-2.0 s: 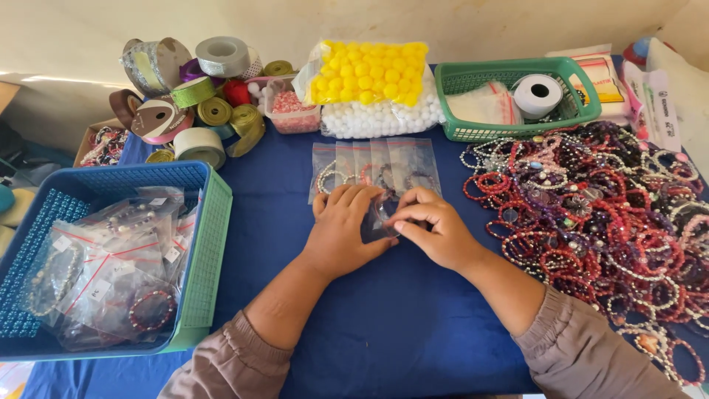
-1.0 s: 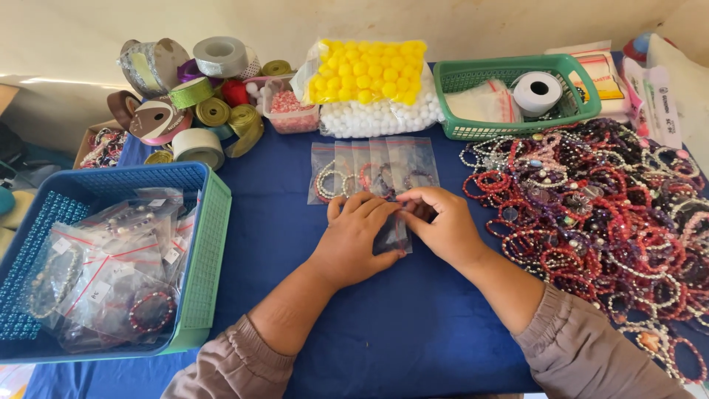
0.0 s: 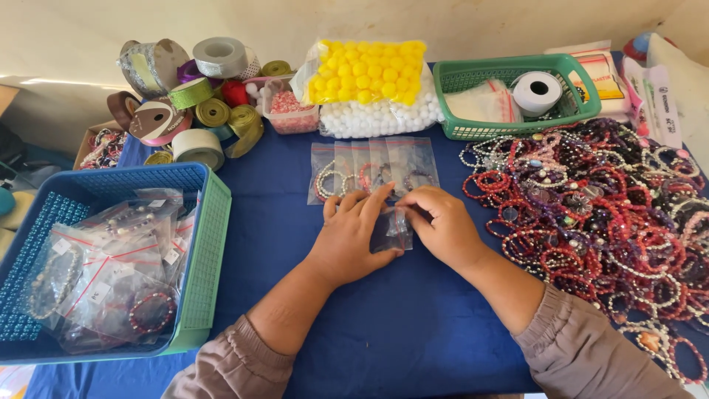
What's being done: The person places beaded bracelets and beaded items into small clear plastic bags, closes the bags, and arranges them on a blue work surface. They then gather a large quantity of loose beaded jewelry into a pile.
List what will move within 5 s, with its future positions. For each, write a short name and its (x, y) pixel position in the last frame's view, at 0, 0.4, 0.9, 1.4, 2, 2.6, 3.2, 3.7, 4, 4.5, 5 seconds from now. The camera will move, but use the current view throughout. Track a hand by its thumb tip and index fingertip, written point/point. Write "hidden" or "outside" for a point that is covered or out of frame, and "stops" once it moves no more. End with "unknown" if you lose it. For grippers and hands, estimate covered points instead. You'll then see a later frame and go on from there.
empty clear zip bag: (388, 231) (382, 222) (377, 214) (377, 223) (381, 232) (384, 236) (377, 228) (379, 231) (360, 228) (340, 238) (340, 238)
left hand: (399, 256)/(390, 184) (395, 249)/(380, 180) (375, 236)/(361, 198) (353, 213)/(356, 212) (365, 213)/(361, 188) (398, 262)/(391, 216) (382, 232)/(378, 225) (399, 269)/(393, 201) (417, 254)/(416, 208) (478, 240)/(481, 222) (572, 213)/(576, 198)
right hand: (402, 211)/(403, 205) (390, 234)/(389, 202) (399, 231)/(399, 194) (408, 212)/(415, 200) (409, 214)/(408, 205) (399, 228)/(404, 220) (398, 228)/(400, 218) (404, 223)/(407, 217) (411, 229)/(415, 213) (480, 228)/(478, 207) (611, 176)/(611, 167)

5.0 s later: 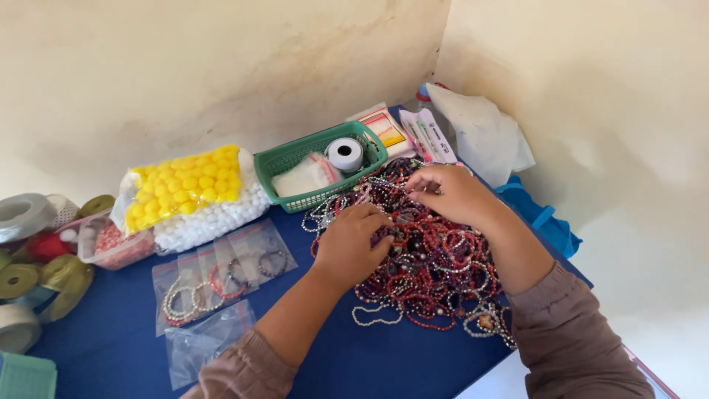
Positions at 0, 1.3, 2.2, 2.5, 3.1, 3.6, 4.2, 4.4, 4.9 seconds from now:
purple beaded bracelet: hidden hidden hidden (447, 183) (440, 177) (422, 182) (392, 196) (369, 208) (297, 250)
left hand: (390, 239)/(388, 226) (437, 201)/(435, 194) (436, 197)/(431, 194) (453, 195)/(443, 184) (440, 177)/(435, 186) (409, 166)/(417, 175) (370, 184)/(379, 190) (345, 204)/(351, 198) (275, 271)/(270, 237)
right hand: (412, 197)/(410, 189) (447, 184)/(445, 182) (472, 191)/(462, 186) (462, 186)/(455, 184) (449, 180)/(442, 171) (438, 191)/(430, 186) (413, 183)/(405, 178) (392, 193)/(383, 188) (325, 245)/(318, 235)

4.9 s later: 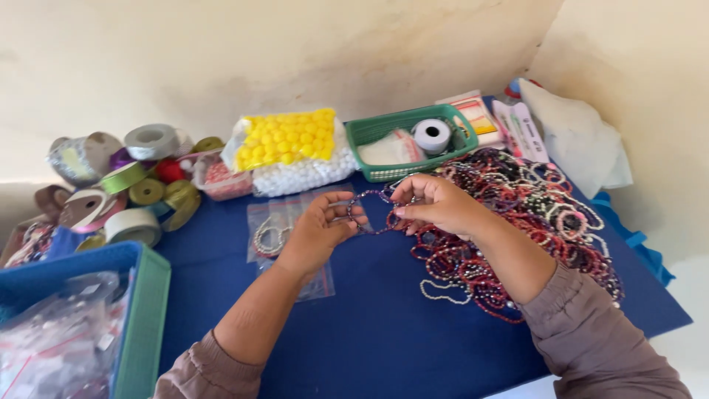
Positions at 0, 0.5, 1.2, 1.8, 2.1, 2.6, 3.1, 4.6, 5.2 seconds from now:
empty clear zip bag: (310, 282) (310, 282) (310, 282) (310, 282) (310, 282) (310, 282) (310, 282) (310, 282) (299, 263)
purple beaded bracelet: (373, 212) (314, 253) (309, 263) (315, 249) (311, 254) (315, 266) (320, 257) (333, 251) (335, 247)
left hand: (351, 226)/(350, 196) (291, 248)/(298, 234) (300, 254)/(307, 244) (300, 263)/(299, 240) (288, 256)/(290, 245) (300, 260)/(301, 245) (311, 273)/(302, 236) (321, 294)/(298, 228) (317, 281)/(299, 236)
right hand: (400, 211)/(394, 202) (336, 254)/(340, 253) (322, 259)/(318, 244) (340, 232)/(339, 229) (328, 251)/(327, 232) (326, 249)/(325, 243) (331, 240)/(329, 235) (337, 234)/(332, 227) (339, 230)/(336, 223)

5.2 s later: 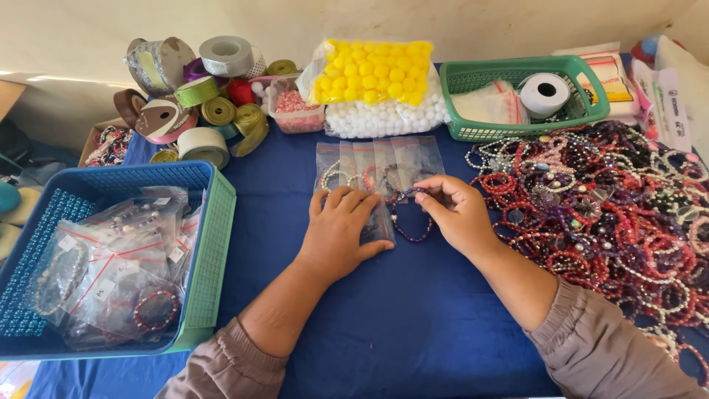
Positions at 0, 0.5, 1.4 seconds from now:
purple beaded bracelet: (411, 215) (414, 208) (416, 196)
left hand: (389, 249)/(377, 197) (392, 234)/(381, 204) (400, 258)/(386, 227)
right hand: (419, 197)/(416, 188) (423, 191)/(420, 185) (430, 181)/(425, 177)

